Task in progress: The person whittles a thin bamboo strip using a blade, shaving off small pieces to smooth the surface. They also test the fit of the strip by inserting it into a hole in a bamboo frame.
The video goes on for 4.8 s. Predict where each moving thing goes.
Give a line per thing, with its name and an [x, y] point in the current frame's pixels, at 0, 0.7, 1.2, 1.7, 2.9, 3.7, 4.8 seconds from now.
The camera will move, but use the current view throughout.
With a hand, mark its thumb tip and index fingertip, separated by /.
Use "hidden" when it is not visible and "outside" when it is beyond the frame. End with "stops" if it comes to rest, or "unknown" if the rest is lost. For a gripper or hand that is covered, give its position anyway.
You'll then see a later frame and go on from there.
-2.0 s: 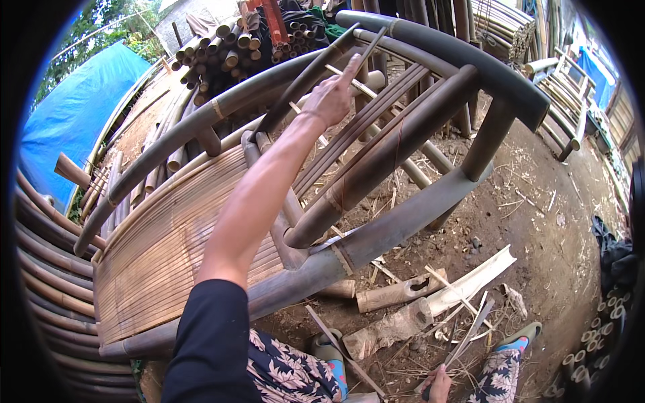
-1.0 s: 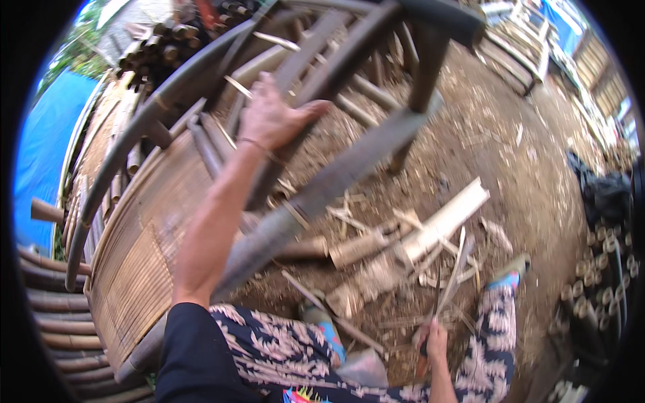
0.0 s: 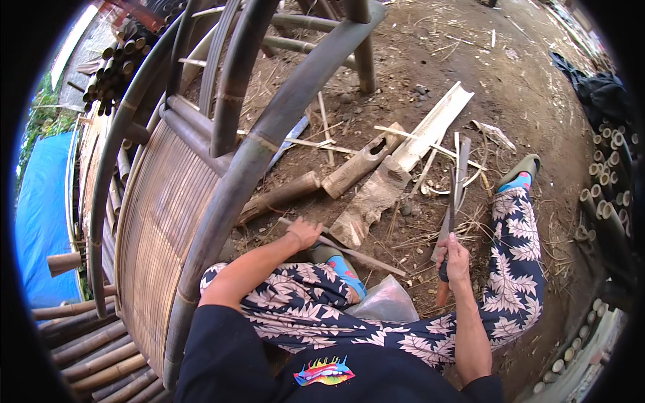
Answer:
machete knife with wooden handle: [450, 227] [390, 231] [448, 176] [385, 247] [457, 210] [482, 182] [489, 214]
thin bamboo strip: [341, 248] [410, 168] [413, 219] [395, 204] [382, 295] [403, 248] [419, 248]
left hand: [311, 239]/[313, 229] [382, 243]/[385, 249] [366, 297]/[370, 283] [371, 260]/[381, 238] [396, 278]/[395, 246] [352, 320]/[362, 305] [363, 317]/[373, 295]
right hand: [452, 234]/[438, 247] [398, 255]/[421, 244] [455, 201]/[465, 210] [396, 278]/[417, 260] [438, 211]/[432, 226] [482, 187]/[485, 205] [496, 197]/[483, 202]

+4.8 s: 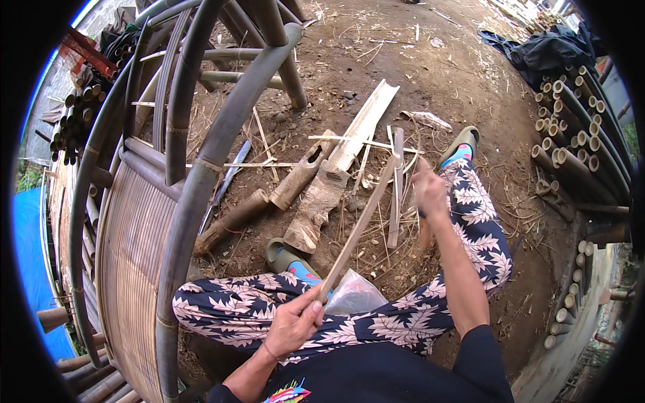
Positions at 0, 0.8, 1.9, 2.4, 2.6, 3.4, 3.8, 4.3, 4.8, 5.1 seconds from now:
machete knife with wooden handle: [421, 186] [394, 214] [354, 241] [357, 231] [355, 231] [337, 186] [362, 156] [348, 185] [333, 214] [334, 213]
thin bamboo strip: [357, 232] [281, 195] [315, 214] [318, 202] [318, 182] [310, 170] [325, 152] [324, 156] [292, 175] [296, 174]
left hand: [319, 306]/[325, 284] [274, 178]/[266, 160] [330, 223]/[320, 204] [326, 219]/[307, 189] [364, 118]/[339, 60] [315, 124]/[300, 169] [337, 101]/[327, 145] [322, 102]/[329, 137] [241, 173]/[261, 186] [222, 192]/[255, 217]
right hand: [421, 168]/[414, 178] [389, 227]/[384, 220] [368, 290]/[355, 275] [369, 278]/[361, 263] [367, 258]/[362, 246] [348, 210]/[351, 213] [372, 172]/[375, 179] [352, 200]/[355, 210] [341, 224]/[346, 227] [339, 228]/[343, 234]

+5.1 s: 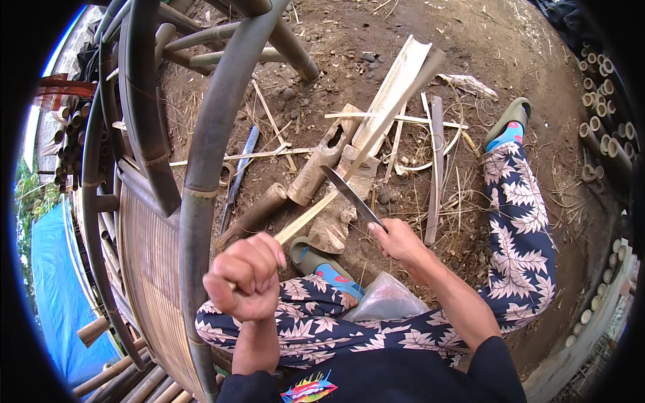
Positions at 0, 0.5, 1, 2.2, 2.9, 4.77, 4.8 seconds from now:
machete knife with wooden handle: [365, 210] [309, 235] [356, 211] [411, 169] [362, 201] [456, 158] [442, 159]
thin bamboo strip: [300, 222] [307, 208] [310, 211] [314, 132] [343, 206] [375, 258] [370, 254]
left hand: [200, 285]/[253, 291] [193, 286]/[252, 291] [194, 287]/[250, 293] [339, 165]/[335, 159] [328, 284]/[332, 269] [362, 299]/[377, 284] [359, 292]/[373, 279]
right hand: [371, 230]/[376, 234] [349, 238]/[354, 237] [370, 225]/[372, 224] [409, 195]/[409, 198] [367, 237]/[405, 216] [447, 184]/[454, 187] [434, 206]/[451, 201]

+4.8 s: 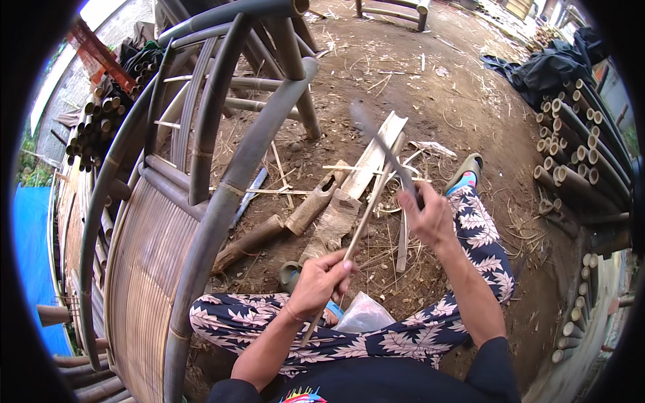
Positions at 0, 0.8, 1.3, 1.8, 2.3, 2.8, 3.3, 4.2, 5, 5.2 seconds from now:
machete knife with wooden handle: [401, 173] [424, 181] [424, 167] [398, 220] [402, 235] [404, 234] [400, 225] stops
thin bamboo strip: [357, 238] [338, 250] [360, 252] [123, 97] [149, 97] [175, 102] [176, 97] [187, 103] hidden hidden
left hand: [349, 265]/[358, 261] [328, 280]/[340, 273] [342, 291]/[350, 274] [123, 96]/[143, 85] [150, 75]/[151, 101] [180, 87]/[174, 100] [178, 93]/[177, 76] [200, 44]/[191, 64] [189, 144]/[173, 148] [180, 138]/[162, 140]
right hand: [397, 196]/[409, 204] [430, 187]/[442, 199] [432, 172]/[441, 184] [400, 220]/[402, 240] [389, 241]/[394, 260] [392, 238]/[395, 258] [389, 236]/[390, 254] [386, 244]/[386, 253] [398, 239]/[393, 254] [399, 238]/[396, 246]

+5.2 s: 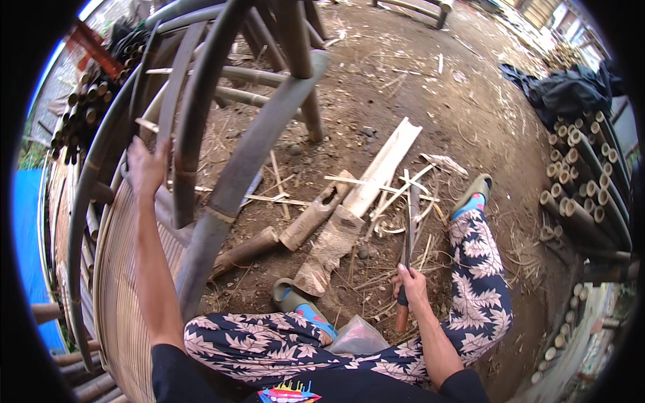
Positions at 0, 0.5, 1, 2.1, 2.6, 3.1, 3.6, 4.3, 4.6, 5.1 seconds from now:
machete knife with wooden handle: [408, 257] [474, 253] [451, 251] [416, 287] [354, 288] [384, 266] [377, 284] [376, 269] [401, 249] [357, 271]
flat brown bamboo slat: [412, 217] [404, 240] [414, 258] [319, 231] [313, 245] [333, 221] [337, 225] [343, 209] [352, 197] [325, 201]
left hand: [170, 142]/[150, 142] [397, 290]/[386, 287] [397, 308]/[393, 304] [309, 237]/[311, 221] [309, 263]/[320, 244] [337, 231]/[327, 206] [354, 244]/[349, 226] [443, 201]/[400, 189] [428, 190]/[386, 184] [307, 178]/[300, 170]
right hand: [404, 268]/[400, 273] [462, 265]/[463, 252] [433, 256]/[434, 256] [411, 315]/[416, 295] [367, 310]/[366, 295] [390, 289]/[381, 283] [387, 330]/[386, 305] [389, 304]/[386, 292] [411, 278]/[414, 281] [367, 285]/[371, 290]

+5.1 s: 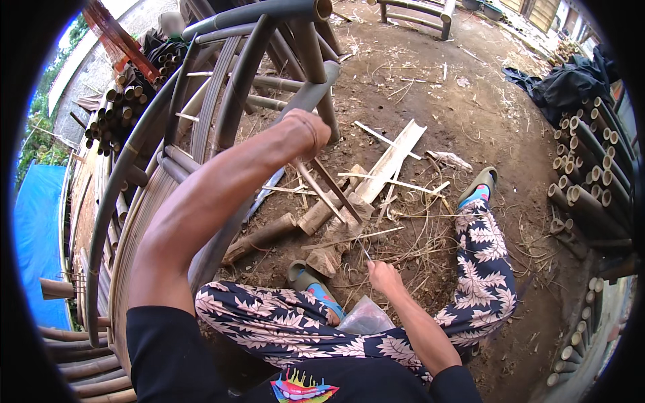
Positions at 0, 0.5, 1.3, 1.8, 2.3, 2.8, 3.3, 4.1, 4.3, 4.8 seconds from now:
machete knife with wooden handle: [363, 250] [428, 204] [442, 189] [369, 249] [439, 185] [398, 218] [381, 217] [370, 237] [392, 216] [441, 205]
flat brown bamboo slat: [331, 183] [353, 189] [381, 247] [371, 218] [384, 245] [309, 285] [353, 239] [357, 231] [369, 245] [401, 226]
pale split bamboo strip: [321, 193] [340, 196] [304, 235] stops
left hand: [311, 153]/[306, 148] [323, 224]/[324, 230] [332, 315]/[340, 307] [357, 256]/[363, 240] [342, 319]/[351, 297] [367, 247]/[357, 236] [343, 274]/[350, 272] [344, 263]/[351, 246] [355, 275]/[361, 255] [366, 277]/[377, 263]
right hand: [372, 262]/[376, 270] [430, 239]/[439, 222] [446, 205]/[456, 218] [379, 270]/[400, 263] [451, 186]/[456, 199] [385, 227]/[381, 241] [391, 241]/[409, 244] [391, 256]/[410, 257] [399, 242]/[415, 246] [430, 213]/[416, 209]

